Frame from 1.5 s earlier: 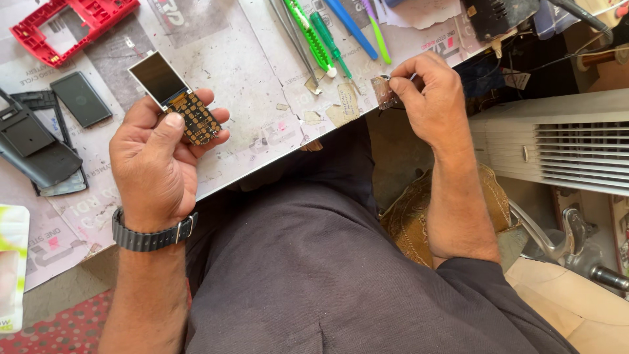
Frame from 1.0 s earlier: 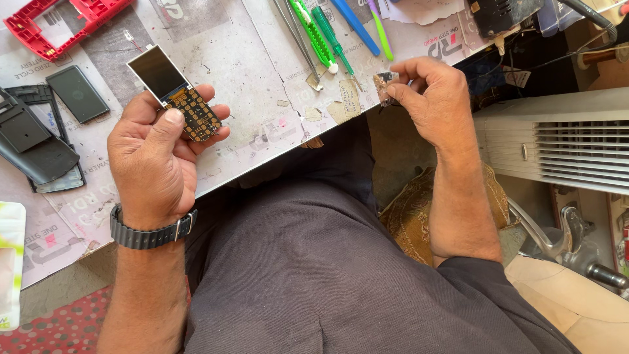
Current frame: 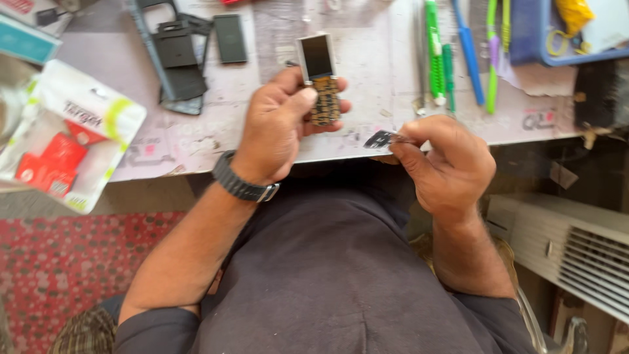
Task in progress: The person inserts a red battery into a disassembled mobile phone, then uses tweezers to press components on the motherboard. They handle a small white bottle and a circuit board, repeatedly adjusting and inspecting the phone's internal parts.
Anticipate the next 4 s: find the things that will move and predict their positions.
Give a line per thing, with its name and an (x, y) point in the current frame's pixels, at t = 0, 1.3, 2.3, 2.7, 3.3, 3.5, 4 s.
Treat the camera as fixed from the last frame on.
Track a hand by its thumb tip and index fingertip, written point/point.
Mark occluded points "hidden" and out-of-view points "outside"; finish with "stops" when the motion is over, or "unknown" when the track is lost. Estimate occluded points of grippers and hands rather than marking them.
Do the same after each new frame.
keypad dome sticker sheet: (383, 140) (332, 113) (331, 114) (331, 120) (374, 120) (376, 116) (373, 121)
left hand: (308, 88)/(328, 74) (306, 115)/(329, 82) (306, 120)/(332, 87) (307, 118)/(331, 84) (307, 114)/(332, 80) stops
right hand: (397, 142)/(408, 129) (345, 109)/(363, 87) (344, 108)/(362, 89) (348, 119)/(365, 99) (375, 134)/(384, 135) (376, 127)/(385, 131) (373, 136)/(382, 134)

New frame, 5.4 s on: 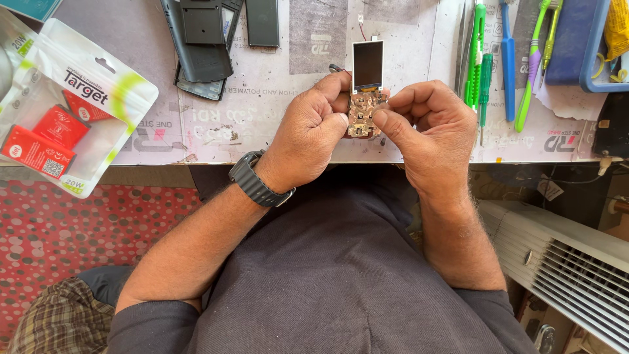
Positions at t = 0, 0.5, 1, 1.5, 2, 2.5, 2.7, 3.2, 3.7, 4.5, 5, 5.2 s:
left hand: (345, 117)/(374, 85) (344, 120)/(371, 84) (351, 122)/(372, 84) (350, 122)/(372, 85) (351, 122)/(373, 84) (353, 123)/(375, 85) (352, 123)/(374, 86) (354, 121)/(374, 87) (356, 120)/(376, 90) (356, 111)/(376, 80) stops

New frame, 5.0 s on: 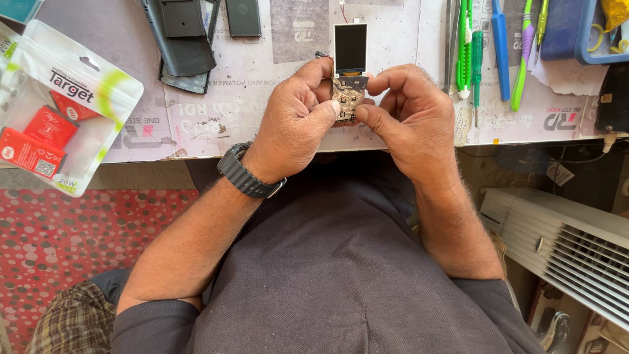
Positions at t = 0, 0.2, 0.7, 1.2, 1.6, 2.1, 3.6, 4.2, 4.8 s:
phone circuit board with screen: (350, 75) (354, 77) (356, 79) (360, 88) (365, 94) (358, 88) (360, 82) (355, 81) (349, 82)
keypad dome sticker sheet: (349, 99) (351, 100) (352, 102) (355, 110) (358, 115) (353, 110) (355, 107) (352, 106) (346, 107)
metal tweezers: (449, 41) (449, 41) (449, 41) (449, 41) (449, 41) (449, 41) (458, 25) (442, 68) (443, 102)
left hand: (339, 101)/(355, 67) (341, 102)/(357, 71) (344, 102)/(361, 73) (348, 102)/(366, 80) (353, 106)/(368, 80) (350, 103)/(365, 79) (348, 96)/(366, 72) (345, 96)/(362, 75) (339, 96)/(355, 75)
right hand: (357, 110)/(369, 88) (357, 104)/(369, 92) (363, 93)/(368, 88) (386, 81)/(405, 47) (381, 79)/(395, 46) (365, 104)/(379, 84) (449, 43)/(466, 15) (429, 73)/(440, 63) (431, 97)/(435, 91)

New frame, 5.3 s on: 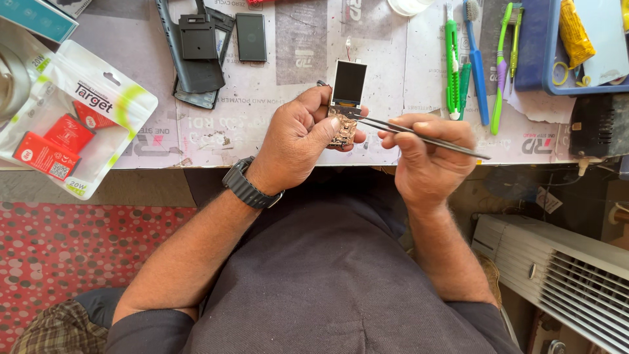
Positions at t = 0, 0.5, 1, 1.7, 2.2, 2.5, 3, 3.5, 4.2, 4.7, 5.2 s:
metal tweezers: (423, 137) (402, 145) (387, 153) (411, 132) (410, 124) (406, 118) (399, 117) (399, 119) (404, 121) (404, 123) (395, 122)
right hand: (405, 139)/(422, 124) (383, 142)/(399, 130) (364, 146)/(384, 137) (407, 135)/(422, 125) (404, 123)/(412, 118) (402, 117)/(407, 114) (399, 112)/(405, 114) (399, 112)/(403, 116) (402, 112)/(409, 115) (399, 116)/(405, 116) (394, 119)/(401, 116)

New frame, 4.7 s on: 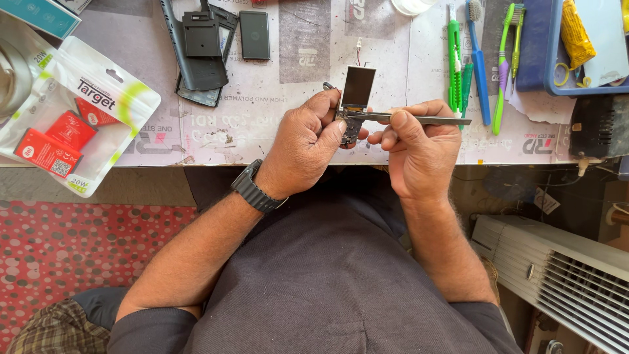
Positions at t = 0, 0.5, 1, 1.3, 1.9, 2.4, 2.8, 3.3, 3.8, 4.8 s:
metal tweezers: (408, 119) (400, 118) (398, 116) (398, 116) (399, 115) (399, 118) (399, 118) (398, 116) (400, 115) (426, 117)
right hand: (402, 112)/(408, 112) (397, 115)/(405, 112) (394, 109)/(402, 111) (394, 106)/(400, 107) (392, 97)/(399, 100) (395, 98)/(398, 102) (397, 101)/(399, 105) (407, 99)/(403, 108) (397, 115)/(402, 98) (425, 119)/(413, 114)

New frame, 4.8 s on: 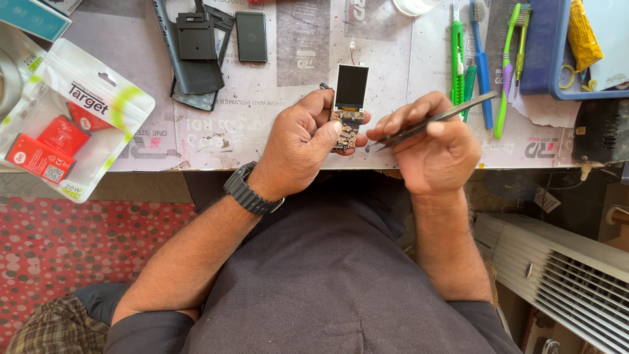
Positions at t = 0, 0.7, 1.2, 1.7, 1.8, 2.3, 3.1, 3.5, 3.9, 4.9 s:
metal tweezers: (432, 120) (398, 134) (394, 133) (404, 132) (401, 131) (403, 127) (403, 131) (404, 128) (413, 99) (422, 109)
left hand: (336, 121)/(353, 103) (341, 124)/(355, 104) (343, 124)/(358, 110) (340, 122)/(354, 102) (339, 123)/(353, 104) (333, 120)/(354, 104) (324, 123)/(351, 96) (325, 120)/(350, 91) (327, 122)/(352, 89) (324, 127)/(347, 87)
right hand: (431, 122)/(419, 116) (363, 108)/(368, 110) (356, 107)/(363, 108) (359, 112)/(368, 107) (357, 110)/(369, 109) (360, 107)/(366, 97) (363, 111)/(360, 103) (369, 113)/(369, 103) (405, 97)/(409, 91) (357, 125)/(361, 110)

